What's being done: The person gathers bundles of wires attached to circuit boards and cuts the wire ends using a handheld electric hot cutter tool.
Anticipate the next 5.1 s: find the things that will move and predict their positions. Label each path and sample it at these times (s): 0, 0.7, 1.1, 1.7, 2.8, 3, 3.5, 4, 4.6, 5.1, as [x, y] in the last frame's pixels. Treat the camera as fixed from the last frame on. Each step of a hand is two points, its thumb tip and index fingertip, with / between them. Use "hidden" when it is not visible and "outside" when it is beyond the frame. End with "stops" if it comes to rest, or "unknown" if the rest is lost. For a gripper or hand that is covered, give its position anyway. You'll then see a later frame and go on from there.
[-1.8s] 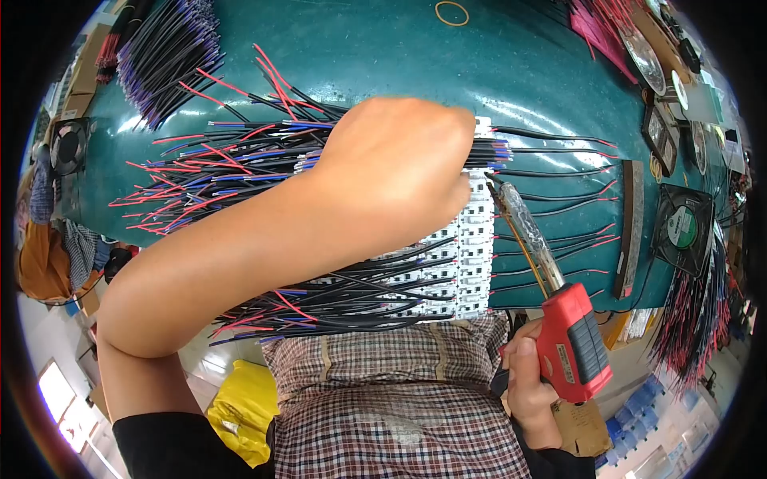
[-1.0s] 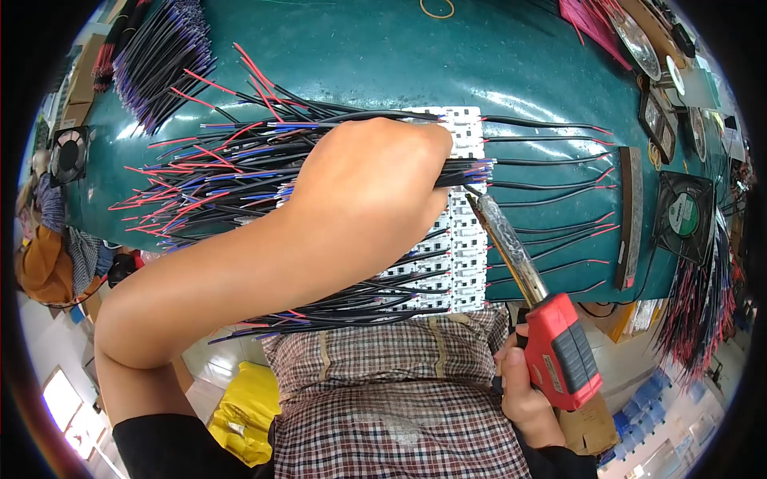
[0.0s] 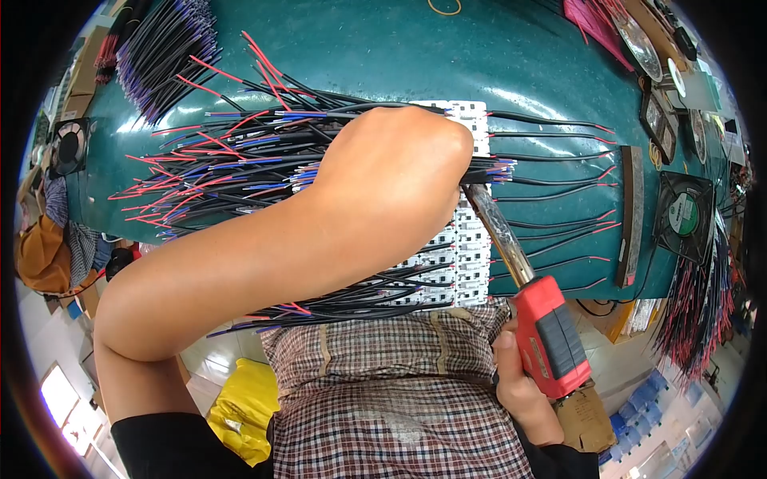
red and black soldering gun: [542, 304] [541, 304] [550, 314] [543, 308] [562, 317] [569, 322] [534, 325] [538, 335] [531, 317] [529, 312]
bundle of short black wires with blue and white tips: [478, 170] [478, 168] [479, 169] [471, 157] [475, 160] [476, 143] [443, 197] [429, 194] [446, 194] [461, 192]
left hand: [437, 184]/[423, 164] [437, 181]/[426, 160] [425, 174]/[423, 166] [444, 175]/[435, 148] [451, 179]/[440, 148] [464, 166]/[443, 137] [461, 198]/[457, 185] [438, 203]/[417, 183] [429, 205]/[426, 179] [440, 205]/[431, 178]
right hand: [489, 344]/[498, 334] [490, 342]/[499, 332] [493, 347]/[501, 337] [491, 344]/[500, 331] [516, 343]/[520, 340] [515, 348]/[523, 343] [517, 352]/[536, 337] [494, 358]/[518, 338] [486, 351]/[493, 337] [483, 348]/[489, 338]

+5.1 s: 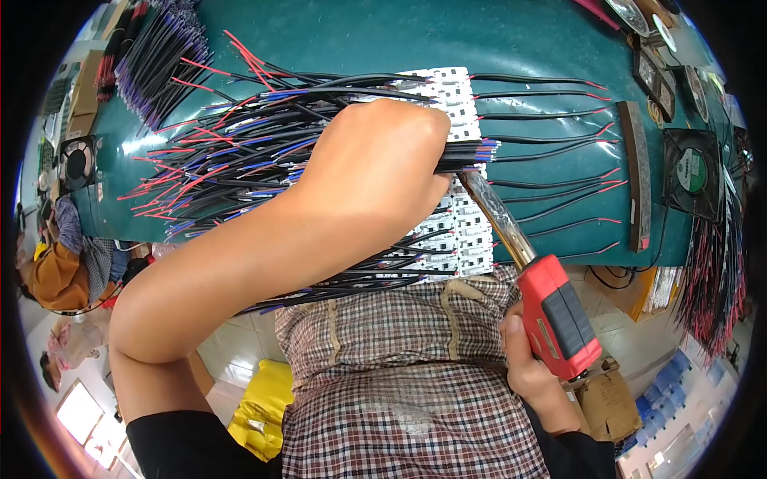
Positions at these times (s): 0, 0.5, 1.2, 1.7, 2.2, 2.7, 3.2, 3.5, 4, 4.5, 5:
red and black soldering gun: [544, 284] [545, 282] [552, 285] [550, 290] [566, 296] [545, 287] [539, 292] [558, 301] [569, 303] [567, 314] [550, 306]
bundle of short black wires with blue and white tips: [455, 156] [463, 147] [461, 141] [469, 144] [466, 141] [464, 148] [468, 150] [467, 149] [467, 112] [431, 209] [452, 181]
left hand: [435, 171]/[422, 145] [431, 165]/[419, 142] [431, 157]/[421, 132] [433, 162]/[425, 135] [431, 164]/[420, 138] [432, 164]/[417, 143] [433, 165]/[418, 143] [431, 167]/[418, 144] [432, 124]/[418, 106] [411, 214]/[410, 195] [438, 198]/[419, 181]
right hand: [498, 325]/[504, 315] [497, 324]/[504, 312] [502, 326]/[506, 309] [501, 332]/[506, 322] [519, 329]/[518, 323] [500, 325]/[506, 311] [497, 325]/[507, 315] [506, 332]/[513, 324] [520, 330]/[522, 326] [515, 341]/[521, 331] [502, 340]/[508, 330]

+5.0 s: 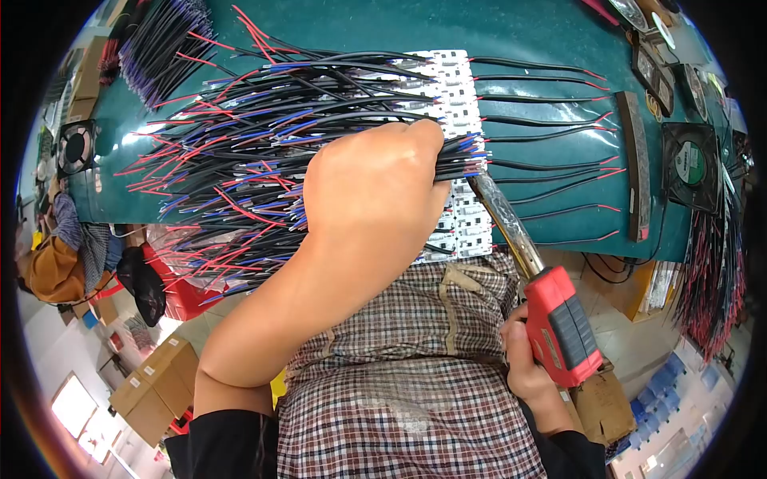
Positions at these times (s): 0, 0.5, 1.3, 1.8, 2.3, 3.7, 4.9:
bundle of short black wires with blue and white tips: [452, 159] [461, 160] [468, 159] [463, 161] [463, 158] [461, 186] [466, 187]
left hand: [437, 177]/[418, 158] [440, 183]/[419, 169] [440, 181]/[421, 165] [438, 183]/[419, 167] [433, 178]/[418, 162] [440, 198]/[429, 181] [446, 202]/[432, 182]

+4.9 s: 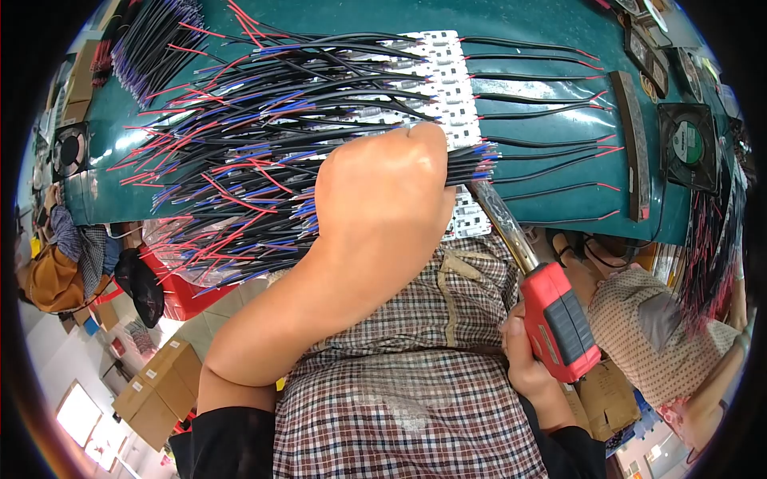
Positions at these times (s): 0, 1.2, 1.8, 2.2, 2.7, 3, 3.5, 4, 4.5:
red and black soldering gun: [548, 292] [550, 290] [543, 293] [564, 298] [575, 304] [570, 316] [547, 303] [541, 297] [547, 305]
bundle of short black wires with blue and white tips: [460, 165] [457, 154] [466, 159] [463, 154] [429, 106] [448, 176] [458, 177] [466, 181] [462, 175]
left hand: [439, 181]/[424, 160] [436, 172]/[421, 153] [434, 177]/[424, 157] [432, 172]/[422, 152] [441, 105]/[419, 83] [442, 181]/[424, 172] [444, 191]/[427, 177] [444, 196]/[431, 178] [443, 190]/[425, 178]
right hand: [501, 327]/[508, 315] [501, 327]/[508, 316] [498, 328]/[504, 319] [511, 327]/[513, 318] [526, 329]/[528, 313] [519, 342]/[521, 328] [501, 335]/[507, 327] [499, 331]/[507, 319] [503, 335]/[511, 322]

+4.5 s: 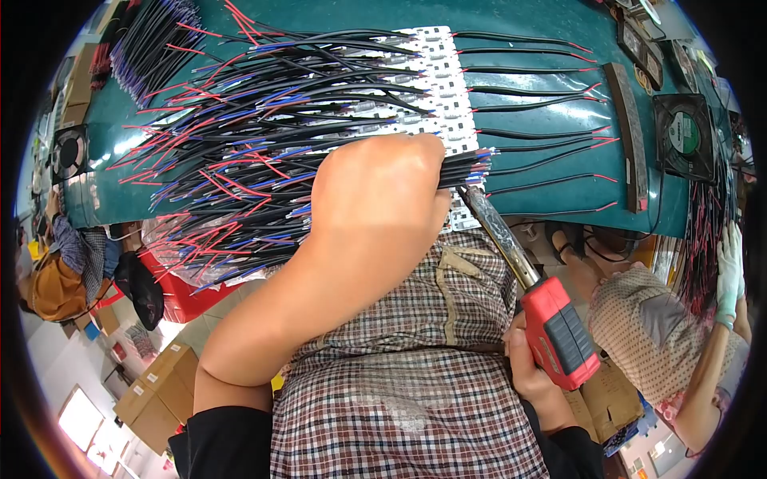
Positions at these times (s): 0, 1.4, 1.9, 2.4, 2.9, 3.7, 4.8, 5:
red and black soldering gun: [548, 305] [573, 312] [549, 320] [540, 310] [543, 314] [540, 312] [572, 325] [562, 329]
bundle of short black wires with blue and white tips: [454, 170] [434, 115] [446, 201] [455, 196] [460, 193] [465, 194] [446, 184] [441, 228]
left hand: [435, 186]/[415, 174] [422, 132]/[410, 111] [431, 210]/[424, 190] [437, 213]/[428, 189] [438, 212]/[426, 186] [438, 211]/[427, 191] [428, 178]/[439, 152] [427, 226]/[433, 206]
right hand: [503, 337]/[510, 324] [521, 337]/[517, 335] [506, 350]/[512, 338] [501, 341]/[507, 327] [498, 346]/[505, 331] [499, 342]/[506, 331] [523, 345]/[520, 347] [516, 351]/[514, 348]

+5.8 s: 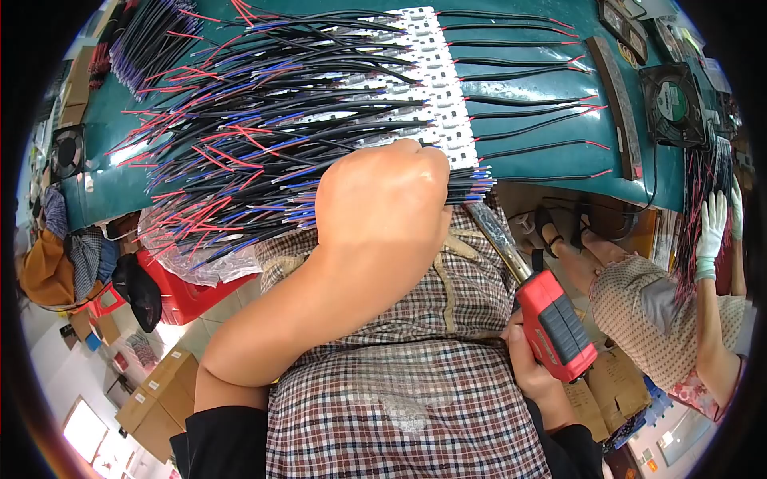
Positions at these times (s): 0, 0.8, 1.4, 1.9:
red and black soldering gun: [543, 298] [546, 299] [550, 303] [577, 301]
right hand: [506, 328]/[512, 318] [504, 335]/[511, 322] [509, 335]/[516, 326] [530, 329]/[535, 323]

